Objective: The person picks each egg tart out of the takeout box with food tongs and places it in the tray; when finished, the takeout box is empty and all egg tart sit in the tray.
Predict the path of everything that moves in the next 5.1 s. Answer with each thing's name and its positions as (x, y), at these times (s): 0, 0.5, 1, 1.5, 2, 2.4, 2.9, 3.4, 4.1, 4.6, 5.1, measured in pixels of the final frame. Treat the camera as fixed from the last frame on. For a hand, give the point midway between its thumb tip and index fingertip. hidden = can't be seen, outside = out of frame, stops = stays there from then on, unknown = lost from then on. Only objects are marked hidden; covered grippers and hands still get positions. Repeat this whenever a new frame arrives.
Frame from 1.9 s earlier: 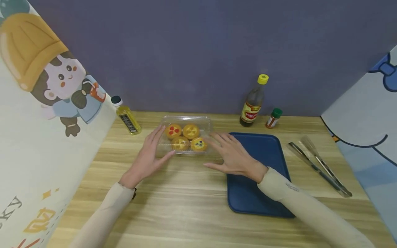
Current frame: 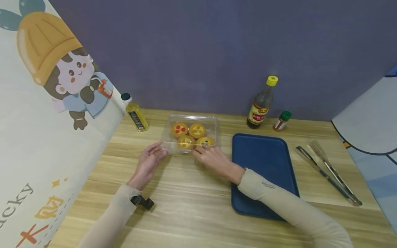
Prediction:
clear plastic takeout box: (191, 134) (191, 133) (190, 133) (190, 133) (191, 133) (191, 133) (193, 128) (195, 134) (196, 141) (197, 148) (197, 147)
egg tart with yellow fruit pieces: (186, 143) (186, 143) (186, 143) (186, 143) (186, 143) (186, 143) (186, 143) (189, 153) (188, 162) stops
egg tart with red fruit pieces: (180, 130) (180, 130) (180, 130) (180, 130) (180, 130) (180, 130) (180, 130) (182, 138) (182, 146) stops
egg tart with yellow fruit pieces: (197, 130) (197, 130) (197, 130) (197, 130) (197, 130) (197, 130) (197, 130) (200, 139) (201, 147) stops
left hand: (164, 148) (164, 148) (164, 149) (163, 147) (160, 132) (166, 125) (168, 126) (168, 134) (168, 142) (167, 145) (167, 146)
right hand: (198, 153) (197, 153) (196, 152) (195, 147) (203, 131) (212, 118) (220, 102) (223, 114) (224, 130) (227, 133) (228, 134)

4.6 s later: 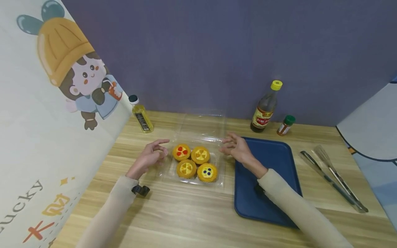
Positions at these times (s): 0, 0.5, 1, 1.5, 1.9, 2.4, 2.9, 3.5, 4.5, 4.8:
metal food tongs: (334, 178) (334, 178) (334, 178) (334, 178) (334, 178) (331, 173) (330, 172) (321, 165) (258, 151) (240, 153)
right hand: (226, 141) (227, 141) (251, 144) (294, 151) (326, 160) (332, 169) (330, 168) (319, 161) (254, 152) (232, 155)

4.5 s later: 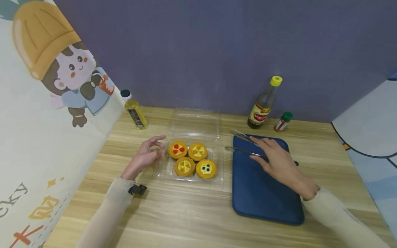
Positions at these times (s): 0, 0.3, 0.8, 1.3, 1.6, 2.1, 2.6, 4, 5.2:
metal food tongs: (259, 148) (241, 150) (218, 149) (206, 144) (201, 143) (199, 142) (197, 144) (224, 143) (276, 141)
egg tart with yellow fruit pieces: (184, 167) (184, 167) (184, 167) (184, 167) (184, 167) (184, 167) (184, 167) (196, 154) (245, 142)
right hand: (254, 149) (232, 152) (211, 155) (202, 153) (198, 150) (196, 150) (193, 150) (220, 145) (268, 143)

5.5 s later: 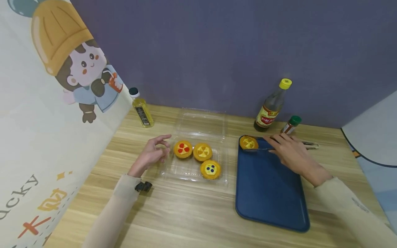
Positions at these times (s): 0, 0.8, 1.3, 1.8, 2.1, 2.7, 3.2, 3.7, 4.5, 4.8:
metal food tongs: (280, 144) (279, 145) (281, 146) (272, 147) (259, 146) (226, 147) (211, 145) (210, 145) (206, 149) (207, 149)
right hand: (272, 145) (269, 145) (271, 146) (263, 147) (248, 146) (216, 148) (201, 148) (199, 148) (195, 152) (196, 152)

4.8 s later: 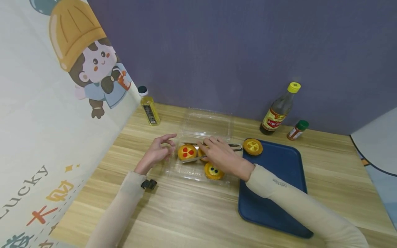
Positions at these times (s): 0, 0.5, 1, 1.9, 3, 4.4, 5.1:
metal food tongs: (212, 149) (210, 150) (211, 150) (244, 147) (309, 161) (317, 167) (322, 168)
egg tart with red fruit pieces: (187, 153) (187, 154) (188, 153) (213, 144) (273, 149) (285, 151) (285, 152)
right hand: (201, 152) (200, 153) (201, 152) (231, 146) (296, 156) (307, 160) (310, 161)

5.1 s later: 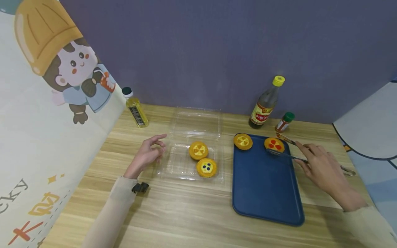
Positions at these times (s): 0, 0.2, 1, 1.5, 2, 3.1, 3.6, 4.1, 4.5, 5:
metal food tongs: (311, 158) (308, 157) (258, 146) (232, 146) (229, 147) (222, 149) (218, 150) stops
right hand: (299, 153) (295, 151) (247, 144) (221, 147) (218, 148) (212, 151) stops

